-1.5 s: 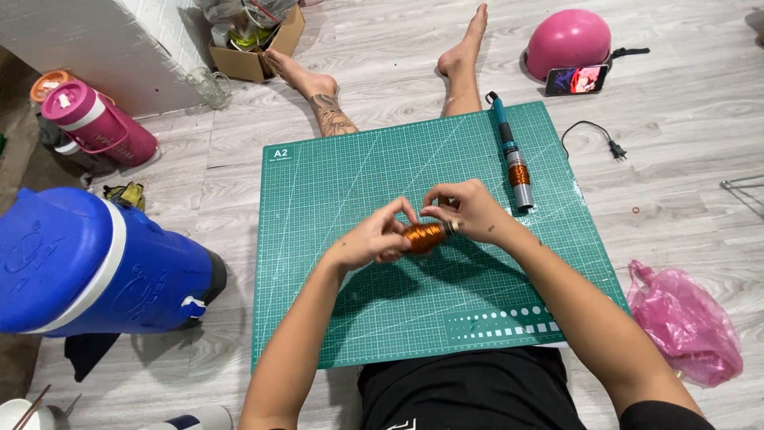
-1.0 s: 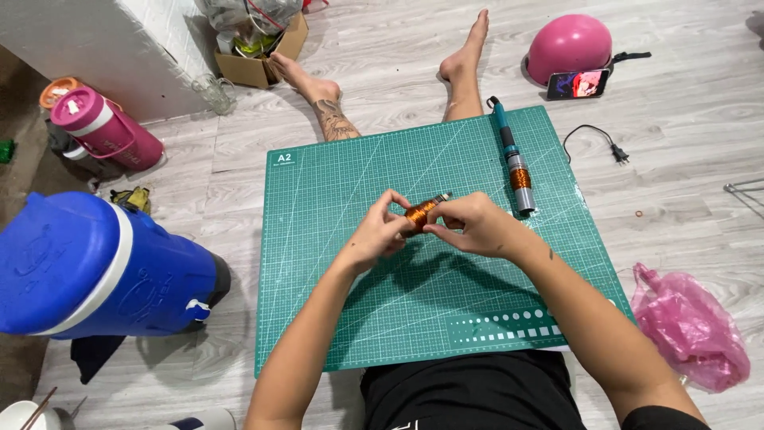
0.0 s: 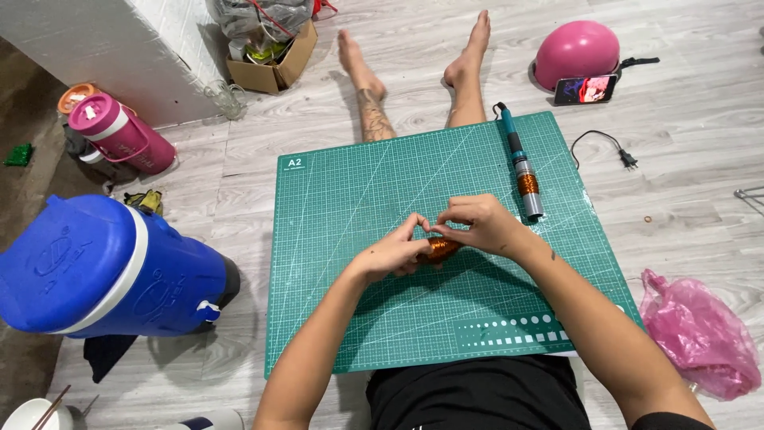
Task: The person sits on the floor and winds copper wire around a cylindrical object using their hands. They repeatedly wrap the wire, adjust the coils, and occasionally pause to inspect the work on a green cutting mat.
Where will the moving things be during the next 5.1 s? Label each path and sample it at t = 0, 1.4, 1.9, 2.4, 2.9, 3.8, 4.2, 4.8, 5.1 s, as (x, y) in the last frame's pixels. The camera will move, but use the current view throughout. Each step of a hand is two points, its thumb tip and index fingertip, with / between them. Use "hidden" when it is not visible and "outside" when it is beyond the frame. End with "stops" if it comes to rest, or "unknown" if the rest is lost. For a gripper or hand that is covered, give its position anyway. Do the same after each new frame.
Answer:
copper wire spool: (439, 247) (426, 227) (414, 216) (431, 257) (420, 235) (415, 221) (390, 230) (292, 193) (262, 184)
left hand: (432, 249)/(431, 231) (420, 233)/(414, 212) (404, 219)/(405, 202) (420, 258)/(424, 242) (418, 237)/(432, 219) (423, 235)/(418, 217) (399, 255)/(406, 218) (280, 212)/(294, 171) (248, 193)/(257, 163)
right hand: (437, 226)/(438, 224) (440, 227)/(436, 226) (435, 227)/(432, 228) (436, 230)/(437, 230) (434, 232)/(434, 229) (476, 198)/(463, 137) (676, 158)/(626, 140) (688, 268)/(663, 242) (714, 273)/(647, 255)

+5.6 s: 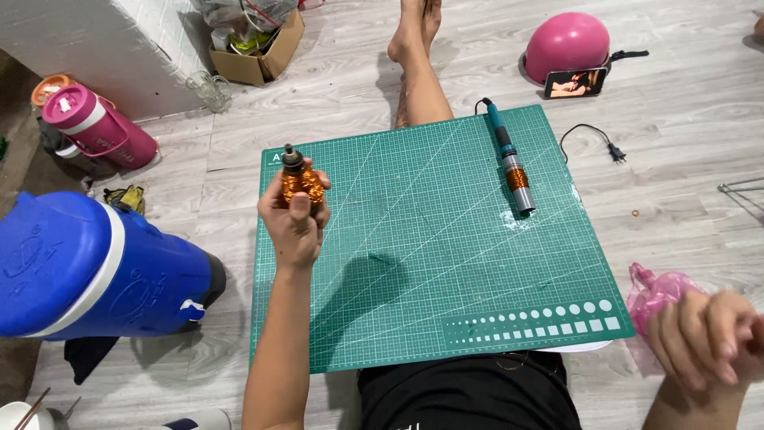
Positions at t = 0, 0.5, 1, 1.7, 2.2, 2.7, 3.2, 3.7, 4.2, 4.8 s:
copper wire spool: (302, 186) (353, 198) (387, 209) (397, 212) (402, 198) (388, 199) (363, 190) (354, 190) (360, 191) (363, 191)
left hand: (302, 193)/(311, 162) (367, 203)/(367, 175) (400, 221)/(397, 191) (404, 230)/(393, 201) (406, 208)/(403, 186) (404, 204)/(400, 195) (368, 183)/(377, 184) (349, 180)/(364, 183) (353, 181)/(371, 182) (355, 180)/(373, 184)
right hand: (762, 320)/(729, 357) (412, 222)/(404, 200) (414, 214)/(412, 216) (411, 219)/(407, 209) (414, 206)/(413, 191) (408, 210)/(405, 202) (430, 186)/(416, 191) (424, 200)/(410, 197) (419, 199)/(408, 200) (422, 193)/(415, 197)

